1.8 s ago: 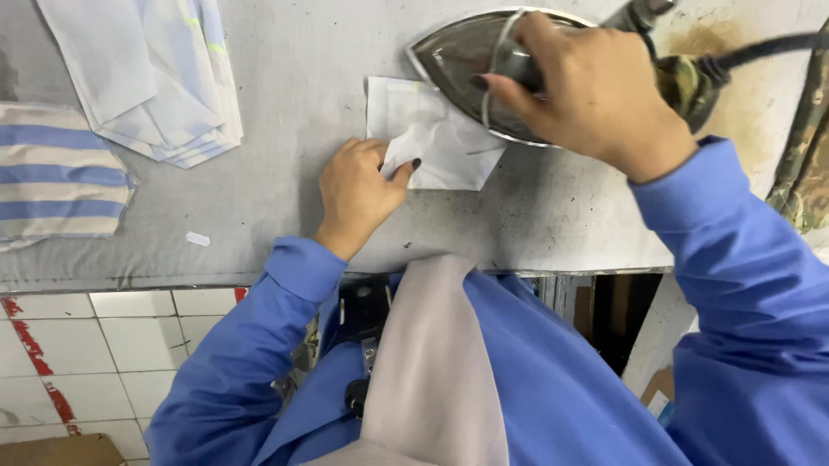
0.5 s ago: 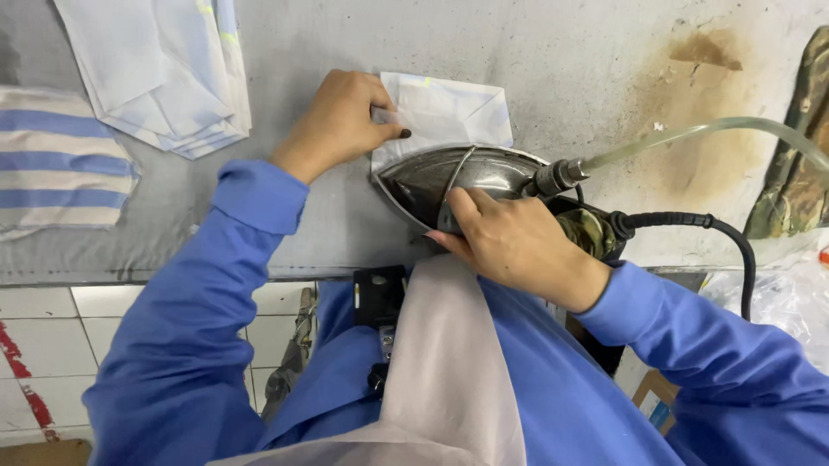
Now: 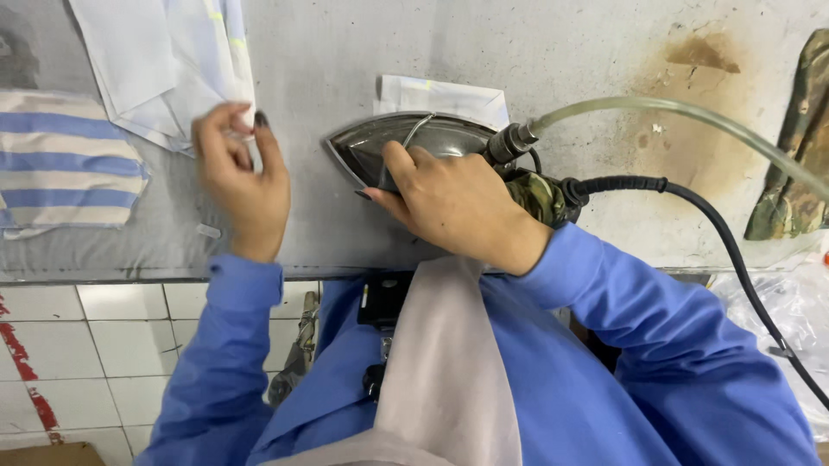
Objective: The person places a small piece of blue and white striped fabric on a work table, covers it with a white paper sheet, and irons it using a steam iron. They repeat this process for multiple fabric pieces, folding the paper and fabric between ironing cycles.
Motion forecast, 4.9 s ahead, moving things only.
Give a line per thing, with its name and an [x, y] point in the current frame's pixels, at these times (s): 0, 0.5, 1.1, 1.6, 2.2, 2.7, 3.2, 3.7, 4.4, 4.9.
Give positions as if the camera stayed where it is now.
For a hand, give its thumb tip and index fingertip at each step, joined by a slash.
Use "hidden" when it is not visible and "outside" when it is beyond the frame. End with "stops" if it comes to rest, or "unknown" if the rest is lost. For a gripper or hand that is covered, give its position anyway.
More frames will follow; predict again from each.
steam iron: [443, 162] [439, 164] [413, 164] [650, 150] [707, 136] [707, 136] [707, 136] [554, 153] [452, 169] [464, 209]
striped fabric piece folded in white paper: [440, 101] [440, 101] [440, 101] [450, 131] [440, 175] [441, 163] [435, 157] [417, 164] [412, 223] [412, 223]
left hand: [254, 126]/[243, 108] [246, 187]/[236, 179] [208, 203]/[213, 194] [419, 183]/[380, 161] [322, 163]/[388, 140] [383, 174]/[373, 146] [338, 194]/[328, 161] [386, 191]/[327, 163] [249, 217]/[209, 206] [217, 228]/[196, 216]
right hand: [374, 191]/[397, 162] [366, 208]/[375, 156] [341, 202]/[342, 163] [657, 126]/[685, 72] [505, 202]/[492, 203] [488, 198]/[475, 200] [737, 97]/[799, 58] [540, 156]/[539, 132] [382, 179]/[399, 164] [391, 262]/[402, 237]

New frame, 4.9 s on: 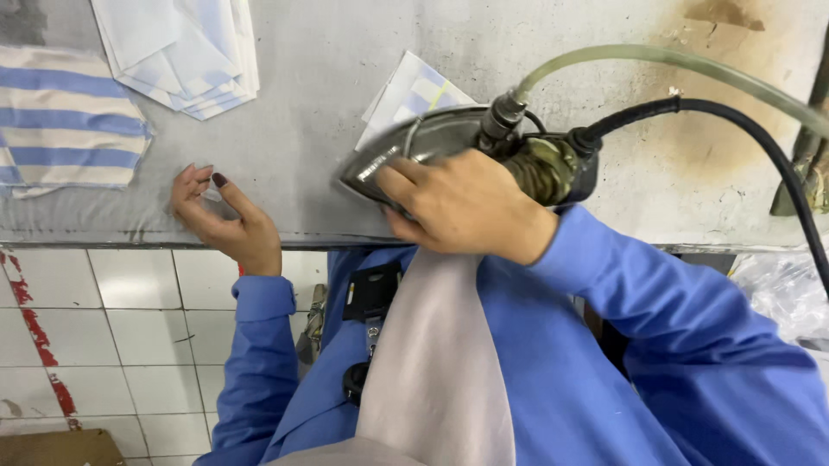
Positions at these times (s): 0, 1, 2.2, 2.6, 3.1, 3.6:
steam iron: [460, 158] [729, 96] stops
striped fabric piece folded in white paper: [414, 97] [439, 123] [474, 130] [464, 134] [480, 143] [625, 157]
left hand: [214, 181]/[193, 169] [386, 129]/[349, 84] [390, 125]/[412, 112] [403, 133]/[393, 122] [429, 156]/[428, 128] [369, 147]/[354, 130]
right hand: [385, 213]/[396, 188] [495, 161]/[496, 146] [510, 148]/[525, 128] [505, 153]/[519, 135] [569, 148]/[541, 160] [741, 160]/[716, 148]

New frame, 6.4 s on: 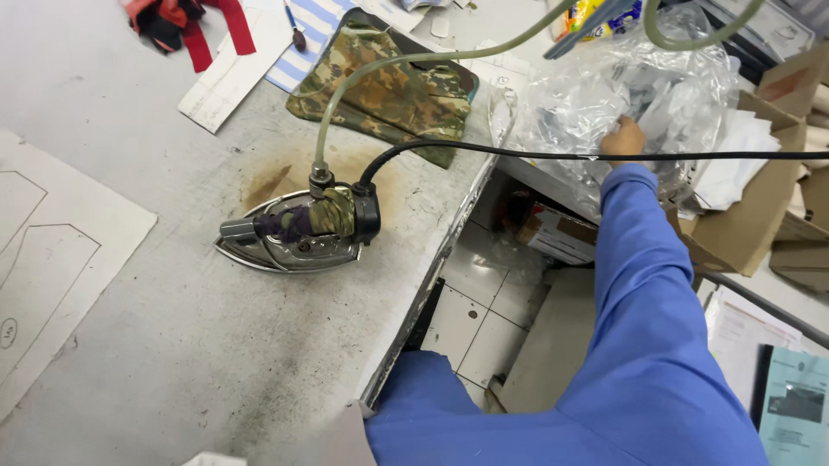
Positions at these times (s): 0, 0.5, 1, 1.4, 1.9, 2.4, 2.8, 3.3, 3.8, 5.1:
white paper sheet: hidden hidden [543, 216] [309, 401] [224, 414] [215, 390] [190, 377] [199, 379] [231, 376] [194, 368]
right hand: [612, 130]/[618, 117] [646, 106]/[649, 127] [570, 269]/[573, 264] [312, 350]/[307, 359] [201, 408]/[184, 405] [178, 429]/[163, 446] [181, 381]/[190, 334] [169, 408]/[195, 407] [298, 390]/[288, 381] [267, 459]/[265, 461]

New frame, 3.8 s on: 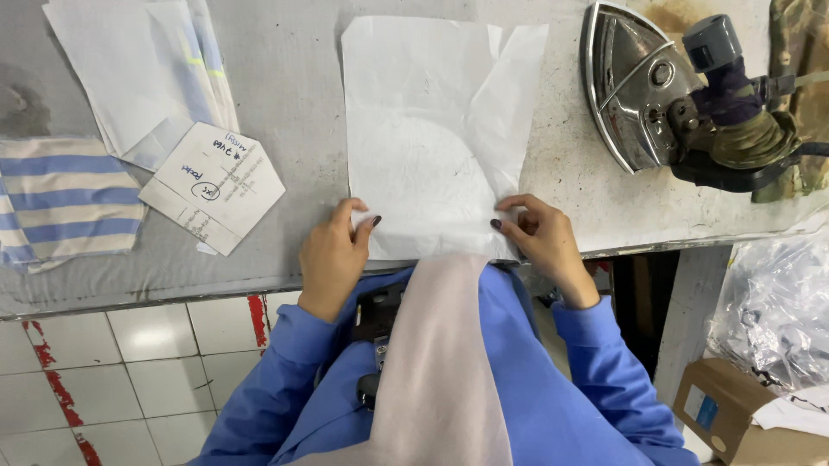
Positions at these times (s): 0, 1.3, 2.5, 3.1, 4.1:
white paper sheet: [438, 140] [441, 218] stops
blue and white striped fabric piece: [67, 201] [67, 201] [445, 176] [429, 146] [409, 93]
left hand: [369, 222]/[364, 214] [144, 194]/[134, 174] [394, 171]/[399, 156] [393, 160]/[397, 119] [207, 212]/[144, 223]
right hand: [501, 227]/[499, 210] [476, 258]/[461, 254] [471, 173]/[477, 144] [461, 175]/[469, 129] [527, 193]/[540, 151]

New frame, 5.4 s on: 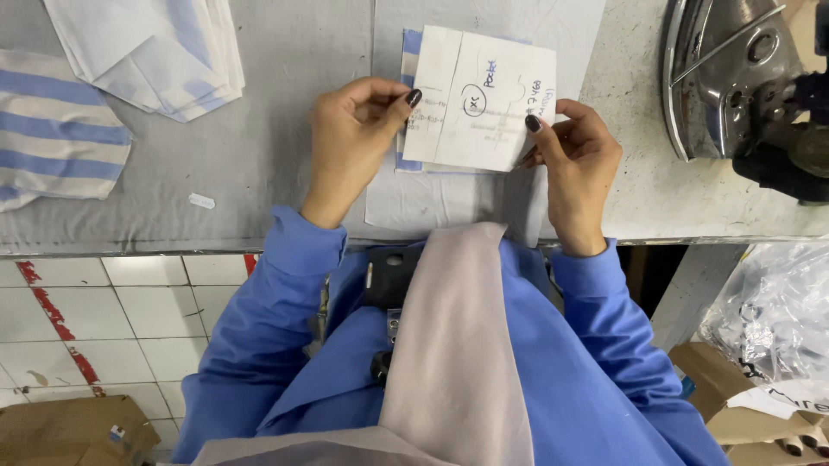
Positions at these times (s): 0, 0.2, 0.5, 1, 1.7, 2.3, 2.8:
pocket template card with handwriting: [479, 100] [464, 103] [461, 106] [462, 107] [459, 107] [469, 108] [470, 110]
left hand: [411, 99]/[410, 93] [403, 102]/[400, 94] [396, 108]/[366, 78] [397, 108]/[373, 80] [394, 110]/[376, 92] [410, 124]/[446, 84] [430, 149]/[494, 108]
right hand: [532, 119]/[546, 107] [516, 119]/[531, 111] [512, 118]/[531, 116] [510, 119]/[530, 118] [508, 119]/[528, 121] [511, 120]/[530, 121] [552, 139]/[558, 140]

